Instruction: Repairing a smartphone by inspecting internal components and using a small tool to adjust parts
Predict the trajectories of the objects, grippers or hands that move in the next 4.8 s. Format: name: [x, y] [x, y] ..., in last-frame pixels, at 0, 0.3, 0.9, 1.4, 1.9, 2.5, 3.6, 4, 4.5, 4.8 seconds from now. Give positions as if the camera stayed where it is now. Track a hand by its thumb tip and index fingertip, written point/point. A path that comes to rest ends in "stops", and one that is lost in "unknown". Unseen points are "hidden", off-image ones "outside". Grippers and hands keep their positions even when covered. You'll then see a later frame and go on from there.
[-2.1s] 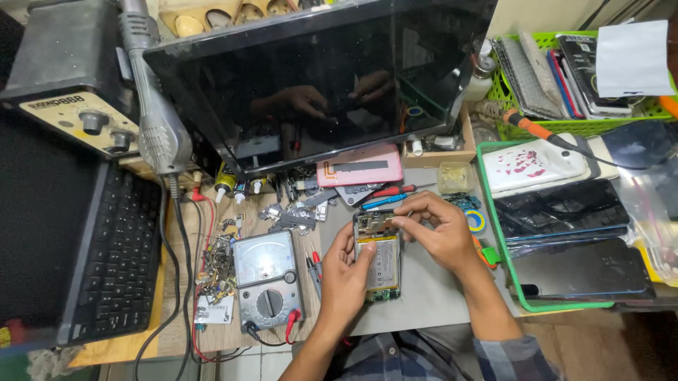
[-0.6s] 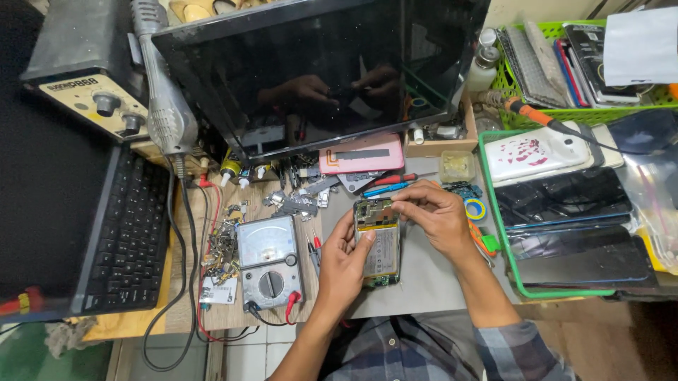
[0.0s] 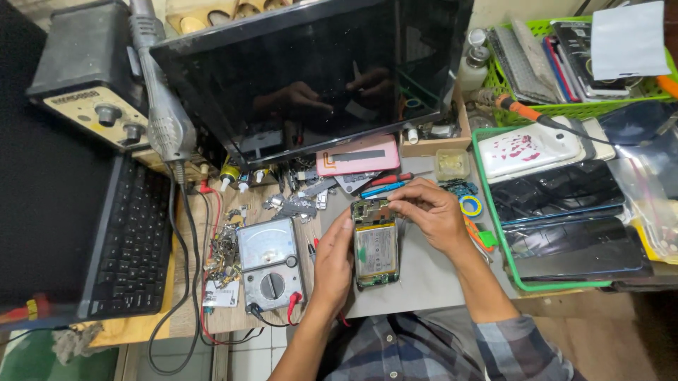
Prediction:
left hand: [347, 221]/[360, 201] [346, 219]/[357, 204] [346, 220]/[350, 192] [347, 219]/[350, 189] [350, 220]/[353, 194] [345, 219]/[348, 190] [366, 226]/[364, 206] [363, 227]/[366, 216] [365, 231]/[366, 215] [366, 241]/[363, 215]
right hand: [391, 202]/[391, 195] [384, 209]/[387, 194] [385, 211]/[387, 193] [378, 209]/[384, 188] [367, 223]/[370, 215] [367, 224]/[370, 220] [390, 208]/[390, 190] [382, 218]/[381, 203] [391, 212]/[384, 200] [387, 215]/[382, 201]

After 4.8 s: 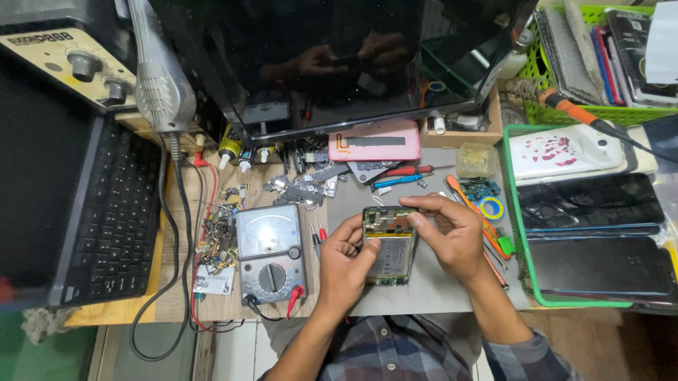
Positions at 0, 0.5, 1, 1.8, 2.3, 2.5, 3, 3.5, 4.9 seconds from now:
left hand: [379, 240]/[378, 211] [382, 236]/[379, 214] [384, 238]/[378, 210] [380, 232]/[375, 203] [380, 223]/[378, 207] [382, 230]/[380, 213] [382, 223]/[380, 222] [380, 227]/[379, 229] [391, 234]/[380, 215]
right hand: [408, 215]/[403, 198] [406, 215]/[401, 200] [410, 215]/[403, 199] [411, 209]/[405, 188] [408, 214]/[402, 193] [409, 217]/[402, 194] [412, 225]/[403, 204] [413, 226]/[404, 206] [411, 233]/[411, 202]

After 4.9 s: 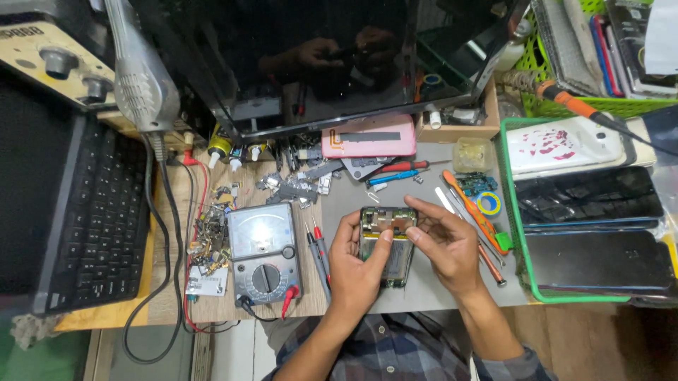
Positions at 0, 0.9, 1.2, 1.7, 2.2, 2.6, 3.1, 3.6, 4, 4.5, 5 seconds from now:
left hand: [388, 233]/[377, 214] [393, 227]/[376, 206] [392, 231]/[378, 211] [386, 231]/[375, 206] [388, 234]/[374, 206] [382, 234]/[367, 200] stops

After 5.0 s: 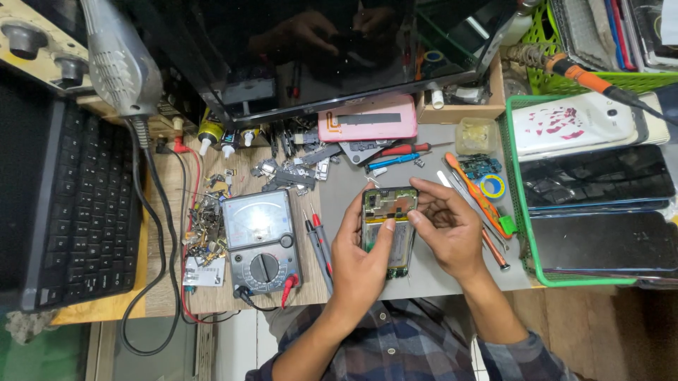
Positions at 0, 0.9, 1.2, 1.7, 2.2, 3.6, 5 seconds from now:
phone motherboard: [389, 203] [389, 195] [386, 196] [392, 203] [393, 204] [397, 217] [390, 199]
left hand: [390, 221]/[368, 182] [376, 210]/[366, 175] [378, 211]/[367, 177] [379, 218]/[370, 182] [379, 217]/[374, 183] [392, 234]/[389, 213] [401, 243]/[383, 201]
right hand: [411, 214]/[418, 178] [396, 206]/[405, 171] [392, 206]/[399, 175] [418, 208]/[410, 185] [418, 210]/[409, 185] [421, 218]/[414, 180] [410, 208]/[417, 173]

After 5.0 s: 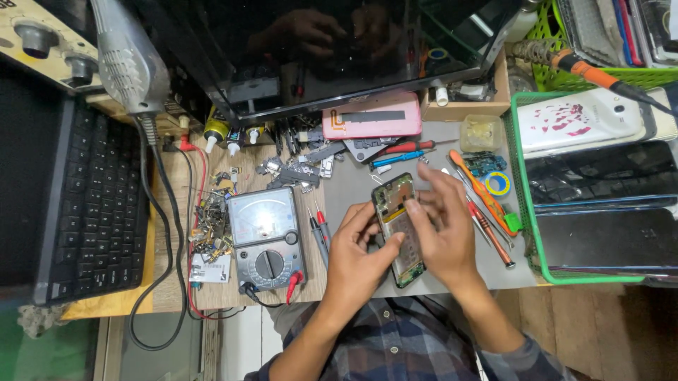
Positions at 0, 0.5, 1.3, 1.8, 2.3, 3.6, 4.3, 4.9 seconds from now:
phone motherboard: [394, 196] [391, 194] [394, 192] [390, 197] [397, 198] [404, 227] [397, 220] [394, 218]
left hand: [405, 240]/[387, 198] [413, 234]/[382, 187] [408, 223]/[384, 181] [397, 228]/[375, 185] [402, 234]/[381, 187] [412, 241]/[402, 212] [411, 235]/[397, 215] [401, 234]/[386, 205]
right hand: [414, 204]/[421, 170] [413, 219]/[398, 204] [419, 219]/[400, 204] [423, 225]/[407, 211] [426, 224]/[409, 210] [420, 246]/[444, 232] [419, 240]/[437, 216] [412, 239]/[429, 215]

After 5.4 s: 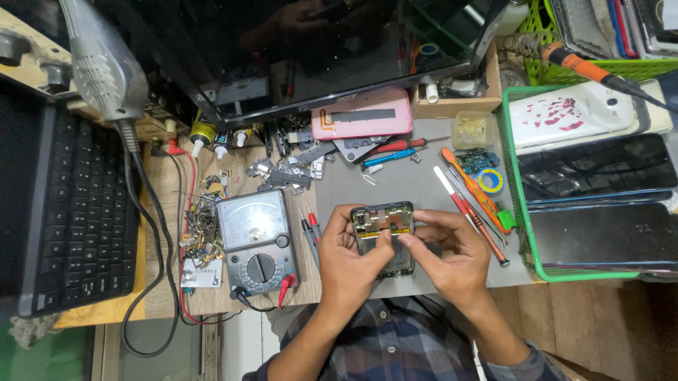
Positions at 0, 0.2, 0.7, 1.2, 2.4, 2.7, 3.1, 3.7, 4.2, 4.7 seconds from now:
opened smartphone with exposed battery: [385, 241] [385, 240] [382, 242] [384, 240] [383, 239] [379, 237] [378, 238] [375, 235] [369, 232] [358, 234]
phone motherboard: [382, 218] [383, 217] [380, 217] [382, 216] [377, 215] [373, 213] [370, 214] [364, 208] [356, 204] [340, 204]
left hand: [386, 234]/[372, 211] [388, 233]/[374, 211] [393, 232]/[374, 213] [394, 231]/[379, 211] [386, 229]/[371, 203] [383, 232]/[368, 203] [380, 229]/[365, 202] [379, 222]/[361, 196] [367, 212]/[342, 183] [353, 210]/[324, 183]
right hand: [403, 237]/[419, 213] [404, 236]/[418, 213] [401, 235]/[416, 212] [406, 233]/[420, 207] [401, 231]/[413, 206] [396, 230]/[406, 206] [394, 230]/[402, 205] [401, 226]/[404, 191] [402, 238]/[396, 220] [378, 250]/[393, 206]

